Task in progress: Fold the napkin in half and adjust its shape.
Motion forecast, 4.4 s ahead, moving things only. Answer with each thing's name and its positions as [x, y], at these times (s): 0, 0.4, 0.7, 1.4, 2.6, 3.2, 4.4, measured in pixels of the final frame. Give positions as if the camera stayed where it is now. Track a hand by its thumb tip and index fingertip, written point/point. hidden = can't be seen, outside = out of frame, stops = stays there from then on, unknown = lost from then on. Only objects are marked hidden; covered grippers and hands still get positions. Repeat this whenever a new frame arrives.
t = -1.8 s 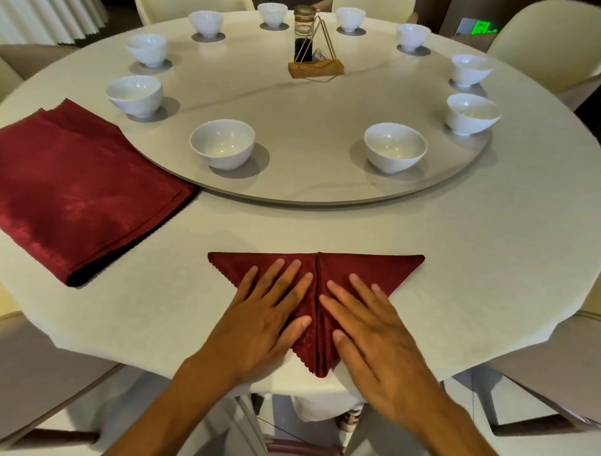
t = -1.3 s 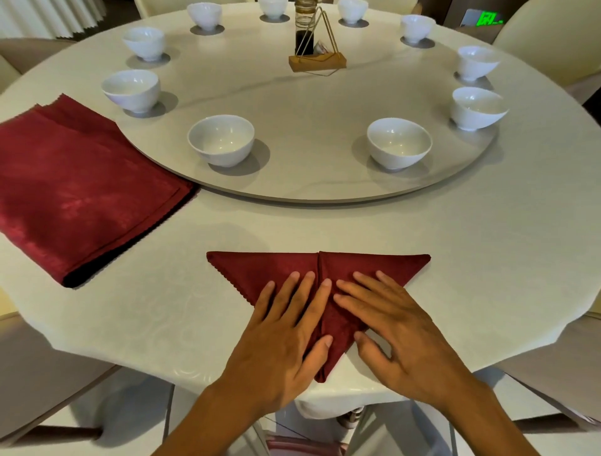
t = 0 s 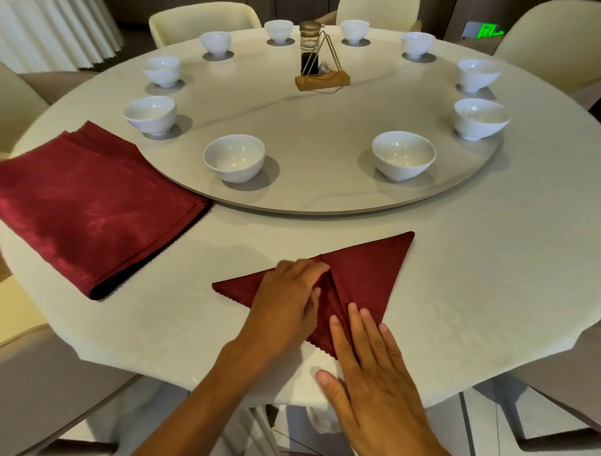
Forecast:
left hand: [316, 286]/[327, 261] [314, 271]/[343, 258] [312, 264]/[347, 248] [328, 255]/[329, 250] [293, 318]/[280, 322] [326, 294]/[330, 260] [301, 290]/[294, 276]
right hand: [323, 357]/[340, 321] [323, 360]/[345, 331] [348, 340]/[373, 284] [363, 287]/[360, 259] [398, 318]/[385, 279] [355, 301]/[360, 273] [349, 303]/[355, 258]

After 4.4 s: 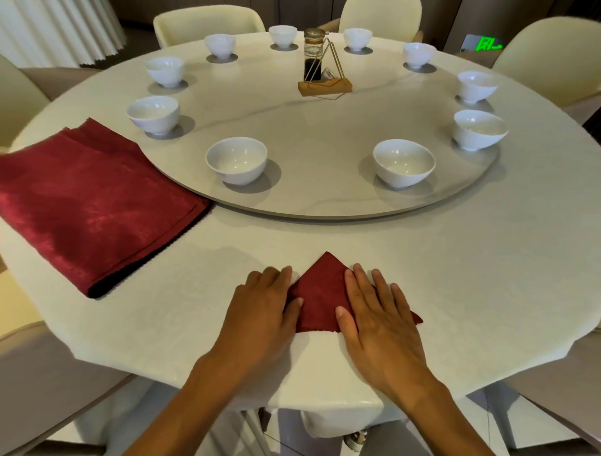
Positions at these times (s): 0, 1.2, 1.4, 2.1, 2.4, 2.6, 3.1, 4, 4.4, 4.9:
red cloth napkin: [324, 298] [349, 307] [345, 313] [338, 296] [327, 289] [338, 298] [337, 299] [345, 299] [335, 262] [341, 270]
left hand: [300, 294]/[293, 279] [325, 305]/[323, 264] [325, 309]/[329, 284] [317, 304]/[314, 271] [317, 309]/[313, 276] [320, 314]/[311, 279] [298, 301]/[299, 265] [301, 280]/[317, 268] [369, 295]/[355, 248] [309, 275]/[334, 254]
right hand: [348, 308]/[354, 263] [379, 304]/[353, 292] [383, 293]/[352, 279] [369, 292]/[363, 255] [334, 290]/[337, 253] [370, 297]/[369, 258] [388, 301]/[380, 261] [339, 279]/[331, 269] [344, 231]/[323, 247] [348, 254]/[341, 231]

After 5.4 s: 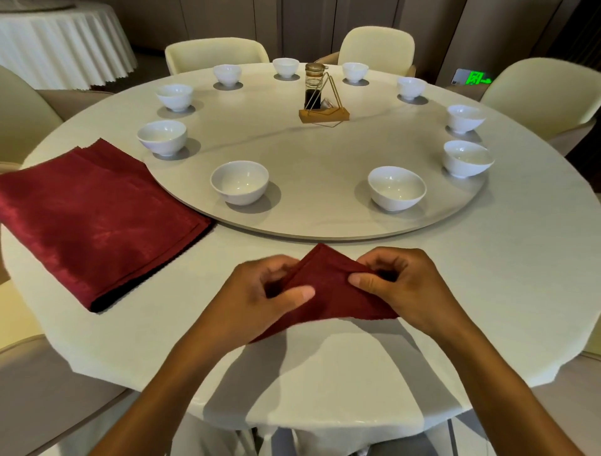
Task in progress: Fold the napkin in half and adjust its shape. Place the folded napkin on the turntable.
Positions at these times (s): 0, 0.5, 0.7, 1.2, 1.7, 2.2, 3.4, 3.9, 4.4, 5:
red cloth napkin: [327, 290] [308, 219] [316, 212] [324, 179] [320, 187] [321, 181] [226, 165] stops
red cloth napkin: hidden hidden hidden hidden hidden hidden hidden hidden [93, 215] [99, 288]
left hand: [303, 289]/[308, 288] [307, 235]/[314, 223] [322, 220]/[330, 202] [319, 193]/[325, 165] [301, 210]/[302, 189] [311, 208]/[302, 182] [303, 260]/[292, 237] [224, 245]/[214, 235] [123, 248]/[133, 249] [77, 329]/[107, 347]
right hand: [352, 275]/[354, 273] [338, 212]/[339, 203] [322, 208]/[318, 190] [329, 196]/[324, 169] [329, 213]/[335, 187] [334, 206]/[346, 184] [412, 242]/[423, 217] [370, 249]/[372, 223] [332, 255]/[341, 244] [183, 338]/[171, 332]

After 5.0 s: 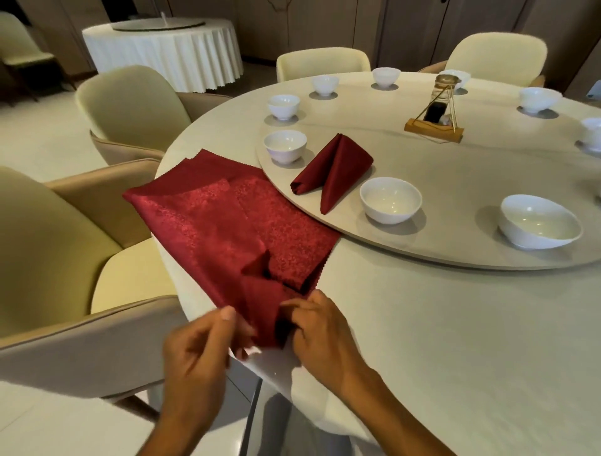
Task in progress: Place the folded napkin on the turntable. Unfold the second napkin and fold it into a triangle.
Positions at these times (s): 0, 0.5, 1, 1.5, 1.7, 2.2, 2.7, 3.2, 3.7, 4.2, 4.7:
red cloth napkin: [239, 268] [280, 290] [300, 287] [310, 312] [308, 311] [382, 352] [402, 370] [405, 365] [416, 374] [470, 328] [430, 303]
stack of red napkins: [258, 216] [242, 219] [226, 218] [220, 212] [221, 211] [222, 205] stops
left hand: [235, 301]/[250, 323] [272, 261]/[287, 239] [255, 250]/[250, 246] [237, 265]/[246, 236] [237, 265]/[257, 242] [361, 309]/[362, 291] [370, 295]/[359, 267] [372, 295]/[373, 280] [376, 315]/[400, 309] [376, 233]/[408, 208] [401, 329]/[390, 292]
right hand: [292, 328]/[279, 320] [301, 343]/[304, 347] [374, 348]/[380, 357] [449, 331]/[447, 345] [452, 334]/[452, 348] [542, 332]/[541, 344] [514, 358]/[502, 327] [504, 287]/[529, 260] [492, 294]/[506, 290] outside/[598, 231] [507, 338]/[517, 304]

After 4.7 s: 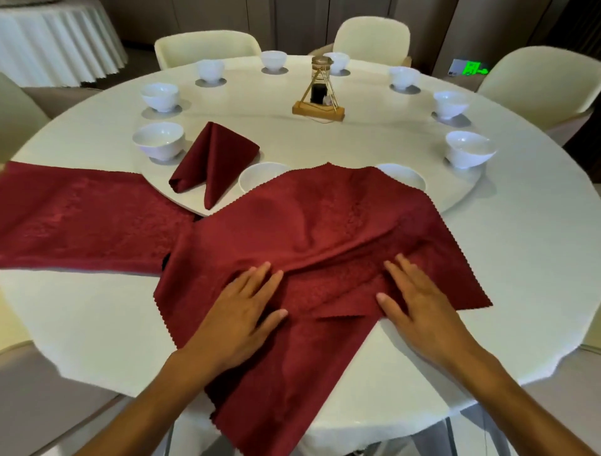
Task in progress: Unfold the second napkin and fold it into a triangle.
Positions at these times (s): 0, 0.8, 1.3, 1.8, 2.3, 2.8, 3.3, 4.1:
red cloth napkin: [315, 277] [331, 297] [330, 302] [330, 322] [327, 304] [329, 288] [318, 289] [312, 284]
left hand: [286, 311]/[281, 276] [205, 253]/[196, 254] [278, 408]/[291, 363] [263, 431]/[273, 439] [282, 347]/[291, 306] [281, 310]/[284, 287] [190, 272]/[170, 250] [247, 262]/[245, 244]
right hand: [379, 293]/[386, 260] [366, 317]/[356, 275] [396, 356]/[388, 328] [452, 421]/[428, 404] [387, 313]/[376, 284] [385, 302]/[384, 263] [360, 295]/[356, 265] [321, 236]/[328, 214]

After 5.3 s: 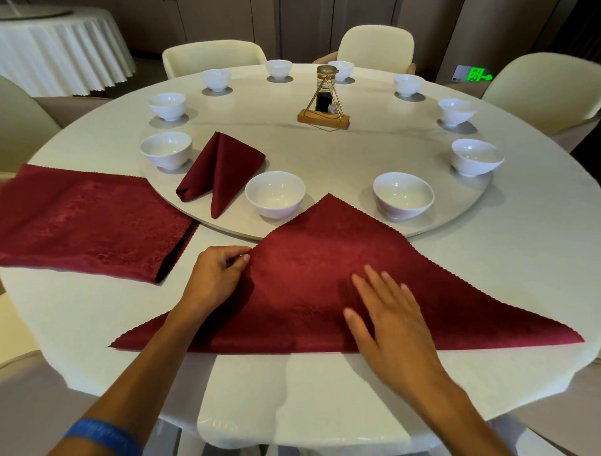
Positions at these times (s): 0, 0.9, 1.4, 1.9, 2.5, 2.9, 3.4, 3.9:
red cloth napkin: [329, 287] [333, 285] [335, 290] [341, 286] [333, 283] [335, 289] stops
left hand: [246, 255]/[256, 248] [329, 339]/[316, 317] [334, 349]/[328, 315] [334, 348]/[332, 314] [336, 345]/[331, 315] [247, 356]/[246, 316] [330, 375]/[322, 334] [147, 346]/[145, 309]
right hand: [351, 309]/[356, 276] [369, 334]/[377, 312] [430, 332]/[434, 292] [366, 343]/[372, 304] [348, 336]/[355, 310] [350, 340]/[359, 309] stops

